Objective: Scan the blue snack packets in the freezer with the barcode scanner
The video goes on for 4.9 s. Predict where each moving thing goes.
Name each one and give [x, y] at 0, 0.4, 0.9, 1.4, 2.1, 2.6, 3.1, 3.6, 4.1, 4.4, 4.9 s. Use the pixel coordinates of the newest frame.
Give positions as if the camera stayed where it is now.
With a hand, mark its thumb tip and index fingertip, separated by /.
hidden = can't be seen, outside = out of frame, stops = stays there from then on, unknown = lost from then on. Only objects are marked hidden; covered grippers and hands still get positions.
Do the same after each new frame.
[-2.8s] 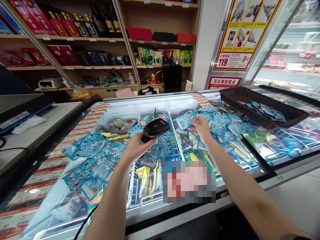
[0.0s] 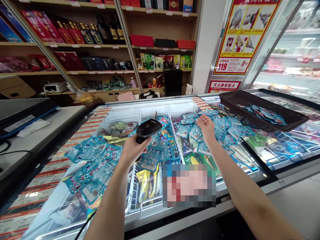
black barcode scanner: [149, 128] [149, 129] [150, 128] [155, 131] [161, 136] [162, 137] [162, 137] [159, 134] [154, 131] [151, 130] [146, 128]
blue snack packet: hidden [167, 141] [171, 136] [182, 127] [181, 126] [181, 126] [181, 126] [183, 122] [195, 116] [198, 116] [198, 117]
left hand: [152, 140]/[148, 145] [152, 140]/[148, 145] [152, 140]/[148, 144] [156, 143]/[153, 147] [162, 148]/[157, 149] [163, 148]/[158, 150] [164, 148]/[157, 150] [160, 146]/[156, 148] unknown
right hand: [199, 119]/[202, 115] [170, 149]/[169, 139] [174, 139]/[177, 131] [189, 124]/[190, 121] [188, 124]/[187, 120] [189, 123]/[188, 119] [188, 123]/[188, 119] [191, 122]/[191, 117] [200, 119]/[201, 112] [198, 120]/[202, 113] [199, 121]/[198, 118]

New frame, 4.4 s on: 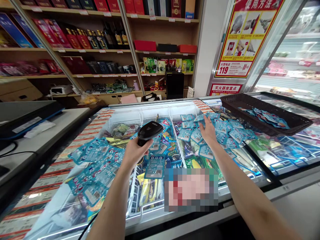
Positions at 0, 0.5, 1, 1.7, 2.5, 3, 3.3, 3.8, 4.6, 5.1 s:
black barcode scanner: [153, 133] [148, 130] [145, 130] [156, 133] [166, 141] [167, 140] [167, 141] [166, 140] [154, 133] [150, 132]
blue snack packet: [155, 167] [155, 167] [155, 167] [181, 133] [186, 128] [184, 129] [183, 129] [185, 128] [201, 123] [201, 123]
right hand: [200, 123]/[204, 116] [201, 124]/[199, 121] [160, 160]/[161, 153] [186, 131]/[187, 127] [192, 128]/[193, 124] [190, 129]/[191, 124] [190, 129]/[191, 124] [192, 128]/[193, 123] [192, 130]/[189, 126] [164, 149]/[159, 144]

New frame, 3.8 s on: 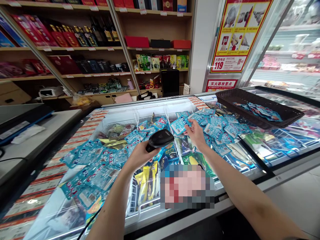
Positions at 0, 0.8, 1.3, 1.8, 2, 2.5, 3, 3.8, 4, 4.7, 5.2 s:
black barcode scanner: [160, 139] [148, 132] [143, 132] [140, 132] [134, 131] [139, 133] [145, 134] [160, 140] [160, 140] [156, 137] [150, 134]
blue snack packet: [179, 125] [195, 120] [195, 120] [195, 120] [195, 120] [195, 120] [195, 120] hidden hidden hidden hidden
blue snack packet: hidden hidden hidden hidden [150, 141] [165, 139] [172, 131] [180, 127] [180, 128] [190, 121] [202, 117]
left hand: [162, 150]/[157, 152] [149, 144]/[147, 148] [146, 142]/[143, 148] [143, 142]/[140, 148] [138, 141]/[137, 146] [143, 143]/[140, 148] [147, 145]/[144, 149] [161, 152]/[155, 157] [160, 152]/[155, 156] [158, 149]/[154, 152] [153, 146]/[149, 150]
right hand: [186, 125]/[187, 120] [186, 127]/[183, 123] [159, 148]/[154, 143] [155, 148]/[150, 139] [156, 149]/[152, 140] [168, 146]/[168, 131] [171, 133]/[174, 122] [185, 127]/[186, 125] [184, 127]/[186, 125] [194, 121]/[196, 116] [205, 119]/[208, 112]

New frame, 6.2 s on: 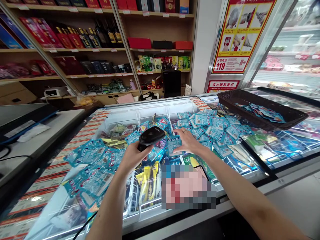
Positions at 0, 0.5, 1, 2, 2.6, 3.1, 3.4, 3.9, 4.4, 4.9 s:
black barcode scanner: [152, 136] [153, 137] [158, 140] [158, 141] [159, 141] [152, 136] [146, 134] [143, 132] [133, 130] [107, 131]
blue snack packet: [174, 145] [179, 132] [179, 129] [180, 128] [180, 127] [195, 118] [200, 117] [198, 120] [200, 119] hidden
left hand: [153, 147]/[149, 151] [154, 149]/[150, 153] [159, 152]/[155, 154] [159, 152]/[155, 155] [160, 152]/[156, 155] [154, 148]/[150, 153] [148, 146]/[145, 151] [145, 144]/[143, 147] [138, 142]/[136, 147] [118, 139]/[117, 144]
right hand: [174, 153]/[173, 132] [185, 128]/[184, 126] [187, 125]/[187, 124] [188, 125]/[187, 123] [189, 124]/[188, 122] [203, 118]/[203, 114] [203, 118]/[206, 114] [196, 123]/[195, 120] [181, 127]/[180, 123] [135, 149]/[134, 135]

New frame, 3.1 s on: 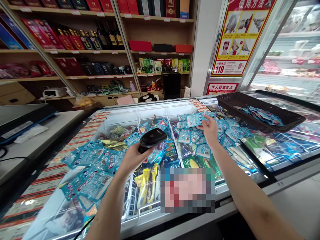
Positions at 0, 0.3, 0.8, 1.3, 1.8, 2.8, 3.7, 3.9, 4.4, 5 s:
black barcode scanner: [153, 138] [147, 136] [143, 134] [134, 132] [108, 133] [135, 134] [152, 138] [154, 139] [158, 141] [158, 143]
blue snack packet: hidden hidden hidden hidden [131, 142] [174, 139] [189, 131] [186, 130] [182, 128] [182, 129]
left hand: [154, 150]/[150, 155] [148, 148]/[145, 153] [146, 146]/[144, 149] [138, 144]/[136, 149] [118, 141]/[118, 146] [139, 145]/[137, 150] [154, 149]/[150, 154] [156, 151]/[151, 156] [159, 153]/[155, 155] [160, 154]/[155, 157]
right hand: [203, 120]/[203, 116] [203, 121]/[206, 116] [196, 126]/[195, 122] [181, 130]/[180, 125] [135, 151]/[134, 137] [172, 150]/[174, 134] [191, 128]/[191, 128] [192, 127]/[193, 127] [190, 128]/[191, 131] [188, 129]/[192, 133]

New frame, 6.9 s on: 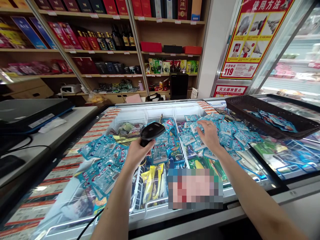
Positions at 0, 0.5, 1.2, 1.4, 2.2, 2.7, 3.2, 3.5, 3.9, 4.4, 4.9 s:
black barcode scanner: [153, 131] [150, 131] [155, 133] [159, 136] [164, 139] [160, 136] [155, 133] [154, 133] [152, 133] [152, 133] [158, 137]
blue snack packet: hidden [161, 138] [187, 129] [190, 127] [188, 128] [195, 121] [210, 117] [207, 119] [209, 119] hidden hidden
blue snack packet: hidden hidden hidden hidden hidden hidden [172, 143] [172, 143] [172, 143] [178, 134] [186, 130]
left hand: [155, 142]/[152, 146] [152, 142]/[150, 146] [157, 144]/[154, 147] [162, 146]/[157, 150] [166, 150]/[160, 155] [162, 148]/[158, 152] [157, 145]/[154, 149] [156, 144]/[153, 148] [155, 143]/[152, 146] [155, 144]/[152, 147] [160, 149]/[156, 154]
right hand: [199, 128]/[197, 122] [164, 139]/[165, 129] [192, 126]/[192, 125] [197, 125]/[197, 124] [194, 126]/[194, 125] [202, 122]/[202, 118] [213, 121]/[218, 114] [211, 122]/[212, 116] [176, 144]/[176, 134] [181, 137]/[183, 131] [193, 126]/[193, 124]

